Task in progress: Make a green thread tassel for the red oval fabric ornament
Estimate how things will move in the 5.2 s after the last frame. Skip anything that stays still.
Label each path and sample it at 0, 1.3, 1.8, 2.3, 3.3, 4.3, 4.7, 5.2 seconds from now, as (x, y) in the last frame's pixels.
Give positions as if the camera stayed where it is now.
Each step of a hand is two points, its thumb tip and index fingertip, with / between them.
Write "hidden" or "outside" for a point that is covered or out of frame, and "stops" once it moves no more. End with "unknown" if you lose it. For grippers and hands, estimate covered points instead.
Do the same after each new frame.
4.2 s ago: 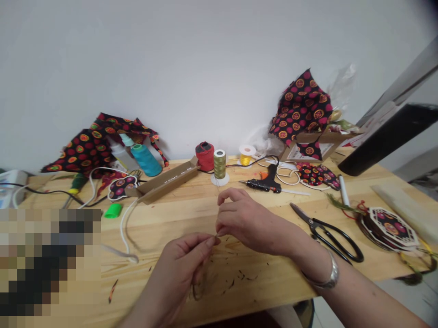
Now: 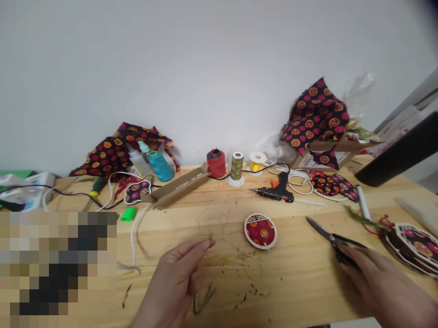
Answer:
black scissors: (339, 244) (262, 289) (260, 287) (260, 285) hidden (344, 246) stops
green thread bundle: (209, 242) (216, 256) (217, 258) (216, 256) (202, 248) (200, 251) (208, 242) (211, 243)
left hand: (209, 240)/(212, 245) (218, 255)/(220, 269) (217, 256)/(220, 272) (218, 254)/(220, 268) (202, 249)/(206, 253) (203, 249)/(205, 254) (208, 242)/(209, 245) (212, 241)/(211, 255)
right hand: (346, 264)/(336, 249) (264, 283)/(240, 311) (251, 290)/(246, 315) (254, 291)/(246, 311) unknown

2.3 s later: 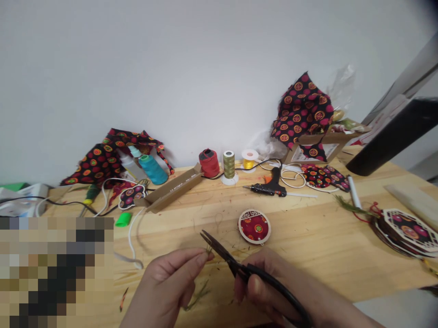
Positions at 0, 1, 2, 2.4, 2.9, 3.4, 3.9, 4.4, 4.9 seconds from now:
black scissors: (246, 277) hidden (332, 234) stops
green thread bundle: (207, 253) (194, 247) (191, 250) (199, 240) (203, 241) (201, 241) (201, 241) (201, 243) (198, 242)
left hand: (209, 251)/(212, 265) (193, 248)/(198, 252) (194, 248)/(197, 253) (199, 241)/(201, 243) (203, 239)/(203, 253) (202, 238)/(206, 244) (202, 238)/(205, 246) (203, 241)/(198, 261) (199, 241)/(196, 257)

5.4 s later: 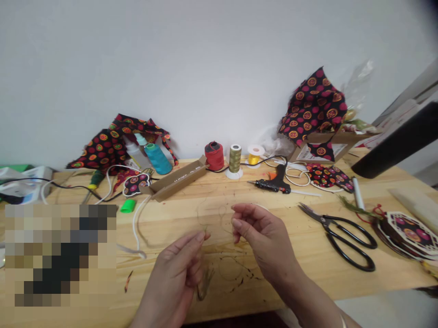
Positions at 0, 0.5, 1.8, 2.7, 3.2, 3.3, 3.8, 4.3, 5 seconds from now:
green thread bundle: (204, 235) (198, 233) (209, 242) (210, 235) (227, 261) (231, 266) (232, 269) (225, 255) (217, 238)
left hand: (206, 234)/(208, 239) (199, 228)/(205, 228) (212, 238)/(218, 247) (214, 233)/(217, 235) (228, 258)/(233, 262) (232, 264)/(239, 269) (234, 267)/(241, 278) unknown
right hand: (233, 219)/(234, 210) (247, 219)/(240, 225) (236, 248)/(235, 255) (236, 251)/(229, 267) (229, 240)/(227, 265) (222, 249)/(221, 253) (230, 230)/(229, 237) (231, 221)/(233, 235) (224, 268)/(205, 287)

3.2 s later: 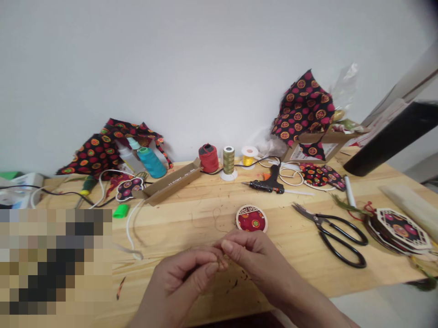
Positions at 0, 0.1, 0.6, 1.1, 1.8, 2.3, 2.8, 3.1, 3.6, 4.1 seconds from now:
green thread bundle: (218, 263) (222, 268) (223, 271) (217, 257) (210, 240) (210, 243) (210, 244) (210, 243) (204, 241) (205, 239)
left hand: (219, 261)/(224, 264) (223, 266)/(230, 271) (225, 269)/(232, 280) unknown
right hand: (220, 243)/(218, 268) (213, 252)/(212, 256) (221, 232)/(221, 239) (222, 223)/(224, 237) (216, 271)/(196, 291) (218, 273)/(212, 292) (219, 273)/(214, 289) (217, 272)/(208, 287) (212, 275)/(196, 288) (215, 265)/(208, 275)

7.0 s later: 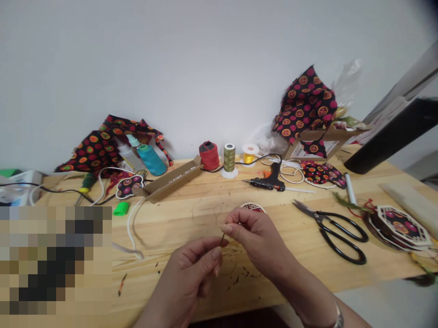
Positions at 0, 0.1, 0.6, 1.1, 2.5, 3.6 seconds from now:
green thread bundle: (222, 240) (221, 240) (212, 234) (200, 230) (206, 232) (215, 253)
left hand: (225, 243)/(227, 243) (226, 244)/(227, 250) (215, 239)/(217, 240) (203, 229)/(200, 210) (184, 224)/(186, 221) unknown
right hand: (224, 227)/(231, 234) (223, 227)/(231, 234) (225, 213)/(217, 212) (204, 234)/(191, 230) (233, 234)/(234, 248) (227, 237)/(231, 252)

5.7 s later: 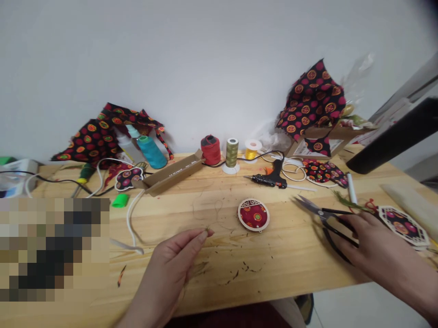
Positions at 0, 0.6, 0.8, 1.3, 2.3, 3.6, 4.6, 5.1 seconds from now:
black scissors: hidden (259, 268) (254, 263) (254, 266) (256, 267) (274, 248) (307, 220) (308, 228)
green thread bundle: (207, 232) (211, 235) (214, 238) (217, 240) (215, 241) (207, 230) (188, 229) (188, 228)
left hand: (210, 232)/(213, 233) (214, 234)/(217, 236) (218, 239)/(223, 241) (218, 240)/(224, 243) (216, 242)/(221, 247) (207, 231)/(212, 230) (189, 230)/(195, 229) (187, 233)/(193, 228)

